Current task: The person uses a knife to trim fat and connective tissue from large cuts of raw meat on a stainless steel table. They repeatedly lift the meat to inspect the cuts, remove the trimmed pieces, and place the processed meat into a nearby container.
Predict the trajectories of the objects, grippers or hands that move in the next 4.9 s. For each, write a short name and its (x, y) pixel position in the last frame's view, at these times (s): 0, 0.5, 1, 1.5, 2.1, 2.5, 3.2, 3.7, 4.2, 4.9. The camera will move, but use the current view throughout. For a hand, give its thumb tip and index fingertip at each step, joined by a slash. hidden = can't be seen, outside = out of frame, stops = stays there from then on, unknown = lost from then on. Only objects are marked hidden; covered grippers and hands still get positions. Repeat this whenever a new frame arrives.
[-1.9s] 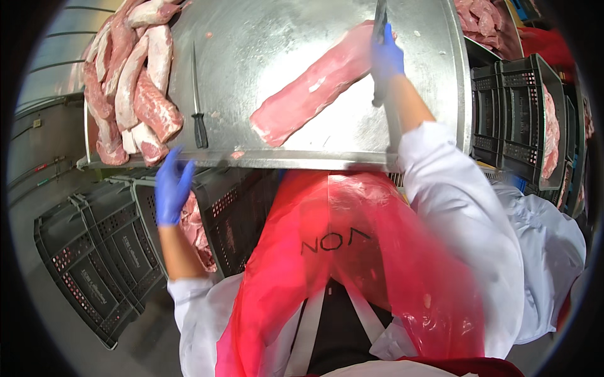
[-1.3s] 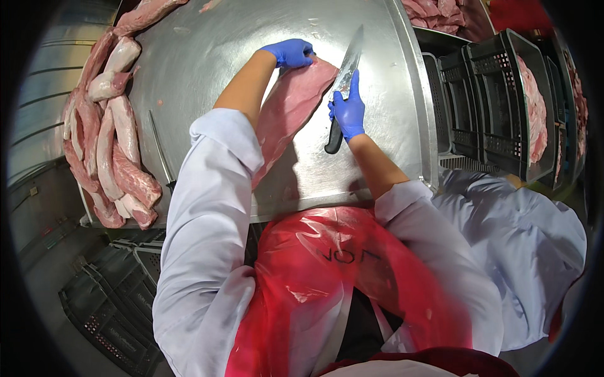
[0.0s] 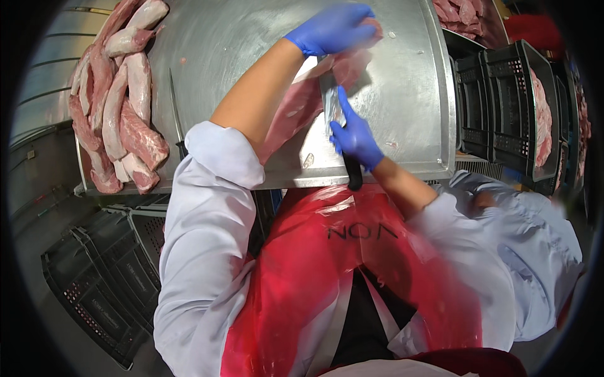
large black-handled knife: (335, 118) (310, 104) (272, 172) (287, 53) (311, 153) (286, 100) (259, 137) (313, 38) (318, 94) (289, 76)
lean pink pork loin: (304, 102) (293, 115) (286, 118) (288, 93) (275, 72) (282, 69) (279, 74) (288, 68) (288, 70) (254, 104)
long strip of meat trimming: (347, 49) (330, 58) (176, 192) (150, 291) hidden hidden hidden hidden hidden hidden
left hand: (374, 31)/(372, 29) (369, 9)/(366, 22) (64, 144)/(82, 108) (129, 300)/(128, 293) (167, 251)/(158, 251) (267, 126)/(261, 132) (243, 136)/(246, 142) (182, 209)/(168, 203) (277, 86)/(260, 62) (251, 129)/(240, 110)
right hand: (332, 112)/(339, 82) (309, 121)/(312, 91) (284, 179)/(272, 149) (295, 64)/(289, 36) (332, 158)/(314, 140) (309, 115)/(290, 89) (272, 149)/(256, 129) (314, 44)/(308, 17) (332, 103)/(317, 70) (293, 81)/(285, 50)

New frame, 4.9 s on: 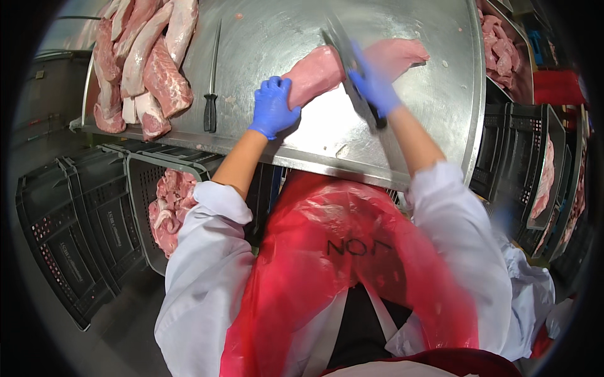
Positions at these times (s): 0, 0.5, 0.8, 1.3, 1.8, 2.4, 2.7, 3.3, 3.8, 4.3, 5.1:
large black-handled knife: (349, 66) (330, 77) (303, 53) (304, 59) (316, 64) (311, 60) (308, 58) (328, 75) (360, 136) (433, 103) (440, 112)
lean pink pork loin: (307, 80) (286, 84) (287, 82) (288, 82) (290, 81) (293, 80) (292, 80) (292, 81) (281, 72) (287, 65) (305, 55)
thin sliver of meat: hidden hidden hidden hidden hidden hidden hidden (304, 50) (329, 96) hidden hidden
left hand: (293, 104)/(287, 82) (290, 78)/(284, 57) (292, 74)/(286, 54) (293, 73)/(283, 54) (295, 74)/(284, 54) (297, 74)/(287, 54) (296, 74)/(287, 54) (292, 74)/(285, 56) (302, 65)/(293, 50) (235, 129)/(235, 131) (313, 45)/(295, 31)
right hand: (351, 72)/(354, 41) (328, 82)/(334, 55) (314, 80)/(310, 51) (313, 78)/(309, 50) (325, 82)/(321, 49) (323, 80)/(317, 48) (321, 77)/(312, 46) (339, 91)/(332, 58) (373, 155)/(373, 125) (426, 123)/(441, 99) (434, 124)/(450, 108)

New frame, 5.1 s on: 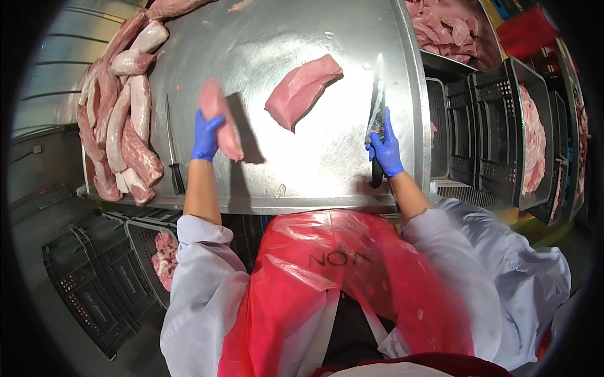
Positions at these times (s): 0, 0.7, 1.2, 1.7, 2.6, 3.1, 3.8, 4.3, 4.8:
large black-handled knife: (377, 118) (391, 117) (359, 115) (319, 89) (376, 132) (356, 117) (431, 115) (350, 107) (319, 99)
tapered pork loin portion: (302, 90) (275, 129) (266, 126) (297, 79) (285, 97) hidden hidden hidden hidden
left hand: (223, 108)/(212, 96) (284, 124)/(267, 105) (270, 114)/(251, 110) (309, 80)/(284, 72) (279, 81)/(282, 74) (347, 124)/(352, 95) (377, 134)/(390, 125) (259, 205)/(258, 198) (151, 241)/(158, 244)
right hand: (371, 134)/(387, 109) (383, 133)/(401, 111) (358, 133)/(366, 103) (320, 97)/(323, 72) (383, 156)/(384, 132) (370, 144)/(364, 124) (419, 147)/(433, 131) (352, 124)/(355, 105) (326, 116)/(323, 98)

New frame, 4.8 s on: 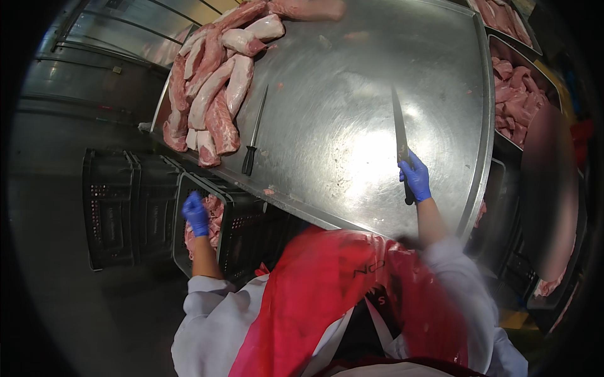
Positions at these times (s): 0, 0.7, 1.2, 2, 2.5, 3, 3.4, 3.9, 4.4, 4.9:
large black-handled knife: (402, 146) (413, 144) (423, 143) (425, 140) (441, 145) (434, 145) (422, 133) (401, 172) (467, 136) (494, 127)
fatty pork loin: (307, 9) (307, 9) (314, 7) (345, 74) (373, 160) (372, 169) (371, 168) (370, 170) (364, 161) (366, 167)
left hand: (202, 192)/(206, 198) (280, 78)/(277, 65) (328, 16)/(329, 3) (371, 92)/(366, 60) (375, 162)/(372, 136) (404, 128)/(402, 123) (404, 126)/(399, 124) (398, 115)/(394, 116) (389, 113)/(384, 114) (386, 113)/(384, 114)
right hand: (402, 163)/(405, 148) (410, 156)/(410, 153) (410, 162)/(413, 158) (418, 152)/(419, 152) (434, 145)/(436, 145) (424, 150)/(426, 150) (418, 142)/(432, 126) (403, 182)/(409, 155) (453, 144)/(476, 130) (487, 126)/(502, 117)

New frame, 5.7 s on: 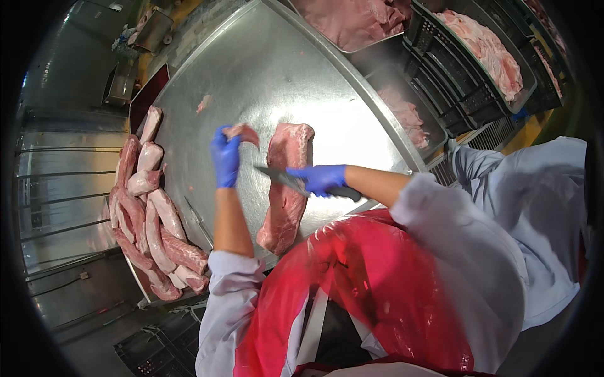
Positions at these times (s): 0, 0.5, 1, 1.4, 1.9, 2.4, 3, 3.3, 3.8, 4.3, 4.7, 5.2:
large black-handled knife: (300, 183) (261, 26) (258, 202) (265, 156) outside (286, 224) (292, 226) (220, 181) (305, 122) (307, 174) (296, 175) (307, 46)
honing steel with black handle: (198, 221) (198, 221) (198, 221) (207, 231) (225, 214) (255, 220) (256, 222) (253, 225) (199, 220) (211, 192) (248, 189) (218, 200)
fatty pork loin: (287, 187) (287, 187) (287, 187) (290, 148) (303, 111) (303, 111) (303, 111) (303, 111) (303, 111) (303, 111) (303, 111) (319, 118)
short piece of meat trimming: (242, 133) (171, 319) hidden hidden hidden hidden hidden hidden hidden hidden hidden hidden
left hand: (236, 133)/(236, 133) (161, 322)/(160, 316) (218, 319)/(206, 322) (229, 248)/(219, 251) (246, 231)/(247, 232) (275, 246)/(276, 250) (277, 253)/(280, 257) (269, 253)/(271, 257) (234, 257)/(238, 256) (227, 252)/(222, 251) (253, 213)/(250, 210) (232, 219)/(228, 224)
right hand: (306, 186)/(287, 164) (264, 44)/(256, 9) (275, 209)/(253, 196) (280, 165)/(264, 148) (239, 8)/outside (298, 222)/(279, 214) (298, 223)/(280, 211) (233, 189)/(218, 174) (302, 143)/(293, 129) (321, 180)/(323, 173) (305, 172)/(313, 181) (304, 53)/(310, 55)

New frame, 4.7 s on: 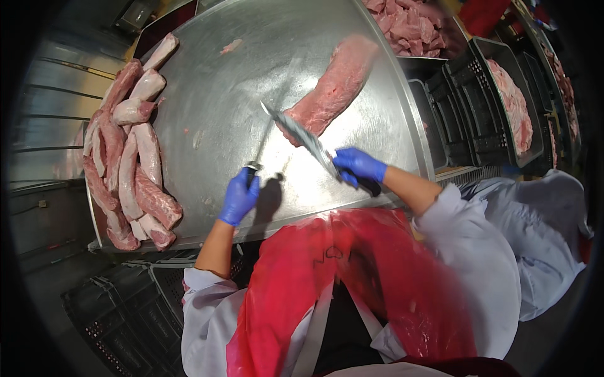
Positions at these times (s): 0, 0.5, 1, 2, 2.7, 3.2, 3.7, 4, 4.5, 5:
large black-handled knife: (319, 151) (356, 32) (308, 48) (298, 92) (303, 136) (285, 116) (267, 151) (339, 106) (371, 124) (402, 141)
honing steel with black handle: (260, 151) (211, 155) (202, 162) stops
fatty pork loin: (334, 90) (339, 104) (334, 117) (335, 112) (324, 112) (313, 116) (310, 118) (313, 124) (276, 139) (291, 107)
fatty strip of meat trimming: hidden hidden hidden (297, 88) (274, 104) (261, 103) (151, 157) (159, 293) hidden hidden
left hand: (257, 179)/(253, 174) (222, 180)/(215, 185) (306, 115)/(300, 113) (297, 94)/(297, 98) (271, 103)/(275, 105) (255, 100)/(260, 105) (149, 179)/(141, 166) (158, 300)/(158, 298) (296, 133)/(255, 121) (264, 106)/(272, 92)
right hand: (330, 151)/(334, 162) (351, 38)/(354, 42) (309, 52)/(309, 52) (315, 122)/(309, 93) (318, 156)/(308, 130) (298, 130)/(285, 105) (272, 158)/(271, 135) (335, 121)/(340, 101) (369, 133)/(376, 110) (399, 151)/(409, 133)

